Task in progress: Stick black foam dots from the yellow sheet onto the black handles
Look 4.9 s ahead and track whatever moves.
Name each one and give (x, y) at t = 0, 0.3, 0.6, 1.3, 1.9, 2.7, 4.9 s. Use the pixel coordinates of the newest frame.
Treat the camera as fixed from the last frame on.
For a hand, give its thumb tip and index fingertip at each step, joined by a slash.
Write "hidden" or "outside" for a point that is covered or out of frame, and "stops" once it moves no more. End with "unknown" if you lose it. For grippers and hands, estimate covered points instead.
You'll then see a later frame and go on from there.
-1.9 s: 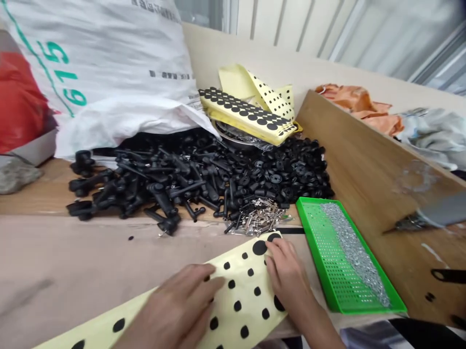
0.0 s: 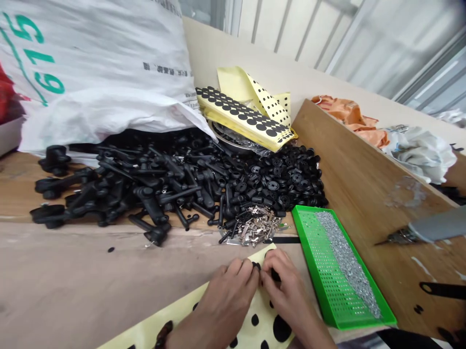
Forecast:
yellow backing sheet with black dots: (197, 315) (189, 319) (222, 314) (222, 314) (222, 314) (222, 314) (187, 321)
black plastic handle: (151, 231) (151, 231) (148, 227) (215, 260) (245, 283) (244, 285) hidden
black foam dot: (257, 268) (255, 271) (259, 274) (278, 271) (256, 282) (254, 285) hidden
left hand: (240, 288)/(252, 279) (236, 292)/(249, 283) (133, 251)/(164, 229) (217, 266)/(227, 250) (241, 303)/(264, 270) (250, 292)/(262, 273) outside/(250, 338)
right hand: (267, 269)/(266, 281) (267, 276)/(265, 287) (270, 274)/(272, 283) (286, 271)/(288, 281) (267, 286)/(272, 292) (265, 288)/(269, 295) (275, 306)/(265, 300)

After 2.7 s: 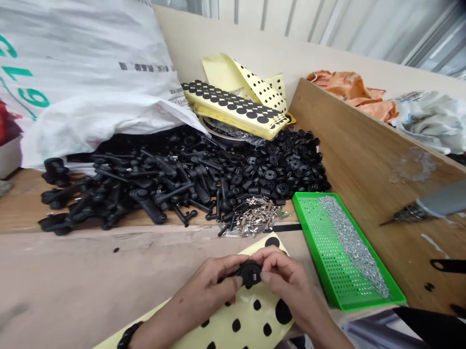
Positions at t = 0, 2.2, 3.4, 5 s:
yellow backing sheet with black dots: (222, 325) (184, 305) (185, 302) (154, 288)
black foam dot: (284, 311) (284, 311) (263, 300) hidden
left hand: (247, 281)/(260, 262) (235, 345)/(251, 322) (231, 291)/(245, 275) (172, 252)/(191, 241)
right hand: (263, 276)/(267, 282) (276, 292)/(267, 287) (277, 296)/(274, 307) unknown

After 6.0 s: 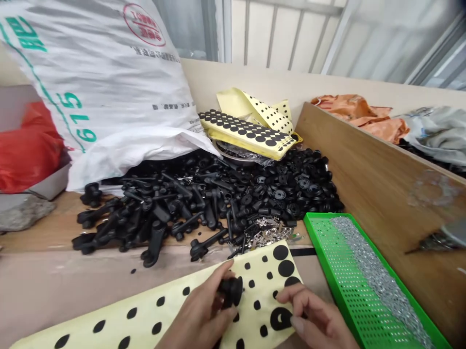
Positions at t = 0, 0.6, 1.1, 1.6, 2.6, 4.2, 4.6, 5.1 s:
yellow backing sheet with black dots: (167, 312) (167, 312) (167, 312) (167, 312) (167, 312) (173, 321) (183, 313) (185, 310)
black plastic handle: (229, 290) (247, 295) (261, 304) (261, 305) (259, 306) hidden hidden hidden
black foam dot: hidden (280, 316) (271, 302) (272, 304) (268, 305) hidden hidden hidden
left hand: (225, 307)/(233, 268) (251, 305)/(255, 281) (249, 323)/(270, 287) (254, 323)/(275, 310) (269, 305)/(274, 296) unknown

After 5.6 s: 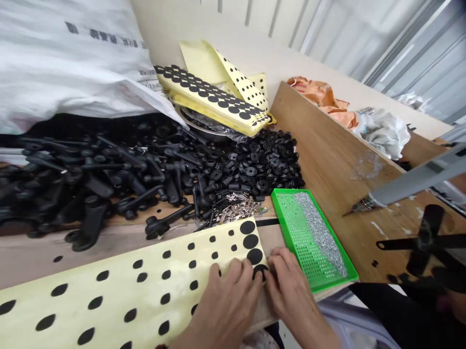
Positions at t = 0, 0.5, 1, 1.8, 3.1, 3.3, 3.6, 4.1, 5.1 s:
yellow backing sheet with black dots: (135, 293) (120, 298) (108, 305) stops
black plastic handle: (165, 222) (165, 222) (171, 216) (188, 293) (227, 271) (227, 272) (226, 272) (225, 274) (218, 277)
black foam dot: (260, 271) (255, 276) (253, 280) (248, 287) (237, 267) (237, 268) (236, 269) (234, 272) (230, 276)
left hand: (256, 295)/(259, 272) (248, 296)/(253, 280) (159, 223)/(173, 212) (170, 278)/(199, 272) (224, 277)/(241, 261) (225, 279)/(241, 261) (226, 274)/(239, 258) (224, 275)/(234, 261) (228, 276)/(233, 268)
right hand: (271, 269)/(266, 271) (268, 278)/(268, 294) unknown

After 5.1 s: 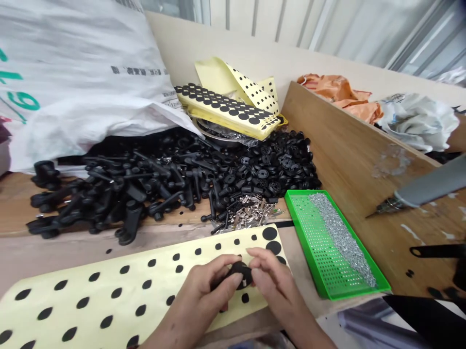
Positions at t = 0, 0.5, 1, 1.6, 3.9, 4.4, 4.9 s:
yellow backing sheet with black dots: (142, 293) (142, 293) (144, 294) (151, 290) (143, 289) stops
black plastic handle: hidden hidden hidden hidden (163, 220) (240, 263) (242, 265)
black foam dot: (280, 261) (280, 261) (272, 267) (270, 267) (254, 285) (249, 262) (249, 261)
right hand: (255, 268)/(245, 256) (244, 324)/(237, 301) (278, 271)/(271, 270) (282, 269)/(273, 265) (270, 277)/(273, 286) (261, 262)/(265, 268) (260, 261)/(265, 268)

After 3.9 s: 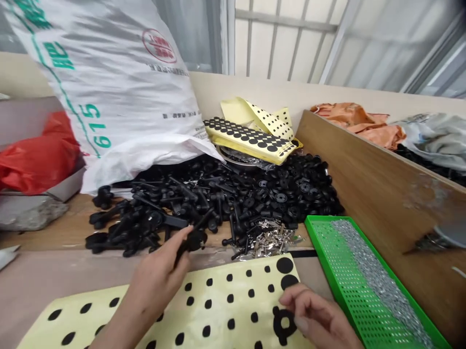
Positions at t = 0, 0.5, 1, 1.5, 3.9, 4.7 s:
yellow backing sheet with black dots: (175, 312) (175, 312) (175, 312) (175, 312) (168, 320) (179, 318)
black plastic handle: (191, 241) (264, 295) (265, 297) (266, 297) hidden hidden
black foam dot: (284, 323) (275, 296) (275, 295) (275, 296) hidden hidden
left hand: (186, 250)/(193, 229) (262, 304)/(269, 289) (265, 298)/(275, 287) (266, 294)/(272, 285) unknown
right hand: (298, 316)/(301, 327) (286, 296)/(291, 304) (285, 295)/(290, 304) (284, 297)/(290, 304) (300, 294)/(287, 285) (300, 288)/(291, 285)

